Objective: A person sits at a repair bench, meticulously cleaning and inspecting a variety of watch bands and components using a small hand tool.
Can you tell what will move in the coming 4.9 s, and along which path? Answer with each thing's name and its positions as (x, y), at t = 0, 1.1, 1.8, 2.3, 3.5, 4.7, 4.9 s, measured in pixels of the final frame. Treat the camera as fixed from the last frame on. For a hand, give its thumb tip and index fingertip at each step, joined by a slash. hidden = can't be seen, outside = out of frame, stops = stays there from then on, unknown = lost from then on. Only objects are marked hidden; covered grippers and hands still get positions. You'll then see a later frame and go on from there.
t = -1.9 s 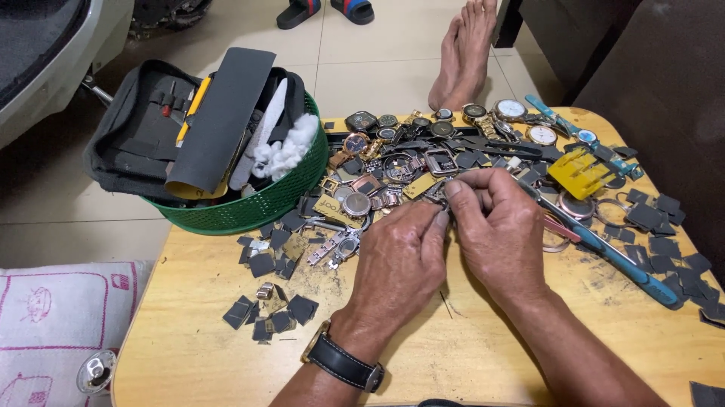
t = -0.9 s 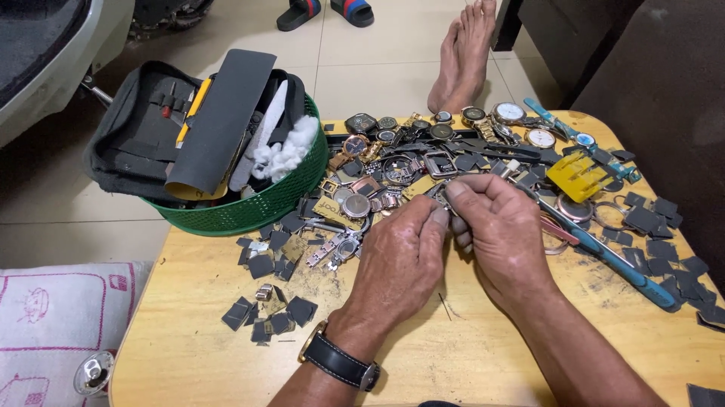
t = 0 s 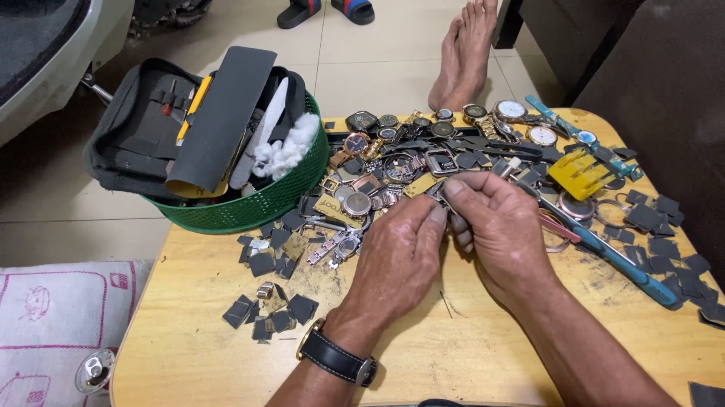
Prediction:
round silver watch case: (437, 199) (423, 200) (418, 198) (423, 202) (434, 207) (432, 213) (431, 214)
small folded dark sandpaper piece: (443, 190) (433, 213) (438, 203) (434, 211) (440, 195) (437, 205) (437, 203)
left hand: (430, 212)/(449, 223) (412, 199)/(427, 208) (407, 196)/(424, 203) (412, 206)/(429, 204) (423, 208)/(437, 210) (413, 199)/(428, 215) (412, 203)/(427, 214)
right hand: (448, 183)/(448, 184) (433, 190)/(432, 204) (445, 190)/(448, 196) (439, 192)/(442, 190) (445, 189)/(446, 177) (440, 197)/(431, 190) (441, 199)/(432, 186)

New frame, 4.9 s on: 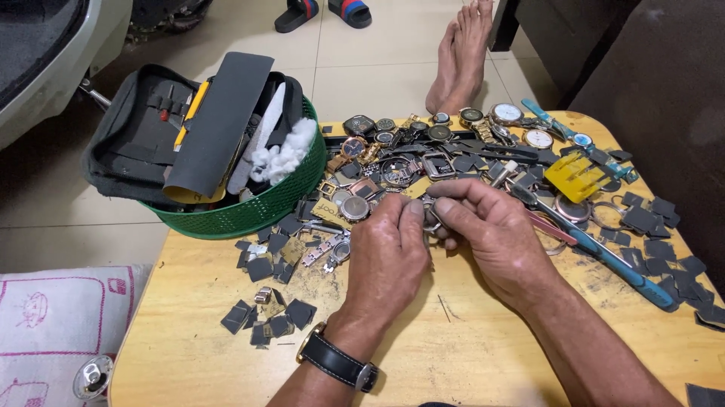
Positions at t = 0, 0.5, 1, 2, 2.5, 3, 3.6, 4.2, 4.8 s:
round silver watch case: (428, 217) (440, 226) (430, 216) (440, 226) (421, 217) (428, 216) (429, 211) (443, 215) (440, 213)
left hand: (409, 206)/(424, 217) (422, 213)/(431, 223) (412, 208)/(425, 207) (421, 219)/(432, 222) (405, 214)/(417, 212) (408, 212)/(427, 201) (411, 205)/(426, 196) (428, 203)/(436, 207) (426, 203)/(428, 204)

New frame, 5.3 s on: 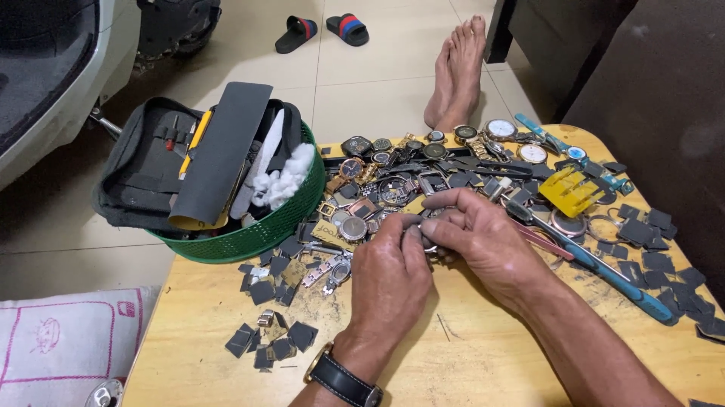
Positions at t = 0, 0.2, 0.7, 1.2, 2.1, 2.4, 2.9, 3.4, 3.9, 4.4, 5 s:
small folded dark sandpaper piece: hidden hidden hidden hidden hidden hidden (429, 209) (429, 211) (428, 214) (434, 225) (426, 216)
left hand: (414, 228)/(422, 223) (406, 226)/(411, 225) (399, 229)/(409, 223) (394, 230)/(407, 223) (406, 231)/(424, 223) (403, 230)/(424, 226) (411, 237)/(422, 219) (404, 234)/(423, 222) (415, 233)/(430, 226) (409, 230)/(427, 224) (407, 227)/(424, 224)
right hand: (420, 227)/(421, 207) (422, 233)/(419, 209) (420, 226)/(426, 205) (413, 239)/(419, 210) (426, 220)/(431, 203) (425, 211)/(430, 202) (437, 202)/(429, 202) (415, 227)/(417, 206) (433, 202)/(428, 200) (432, 213)/(427, 203) (429, 215)/(436, 201)

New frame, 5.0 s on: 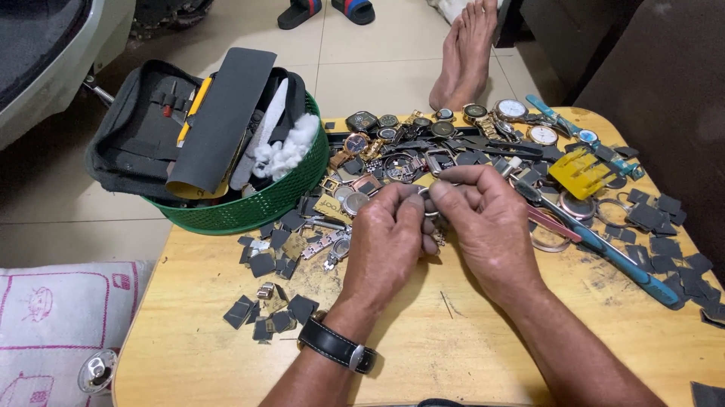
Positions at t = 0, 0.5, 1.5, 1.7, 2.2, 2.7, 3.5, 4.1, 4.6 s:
round silver watch case: (427, 203) (433, 207) (441, 209) (436, 204) (439, 202) (438, 202) (434, 201) stops
left hand: (413, 199)/(431, 197) (419, 201)/(434, 207) (437, 212)/(438, 216) (427, 205)/(431, 208) (434, 205)/(439, 202) (430, 206)/(435, 204) (426, 204)/(433, 202) (426, 207)/(435, 206) (422, 199)/(430, 200)

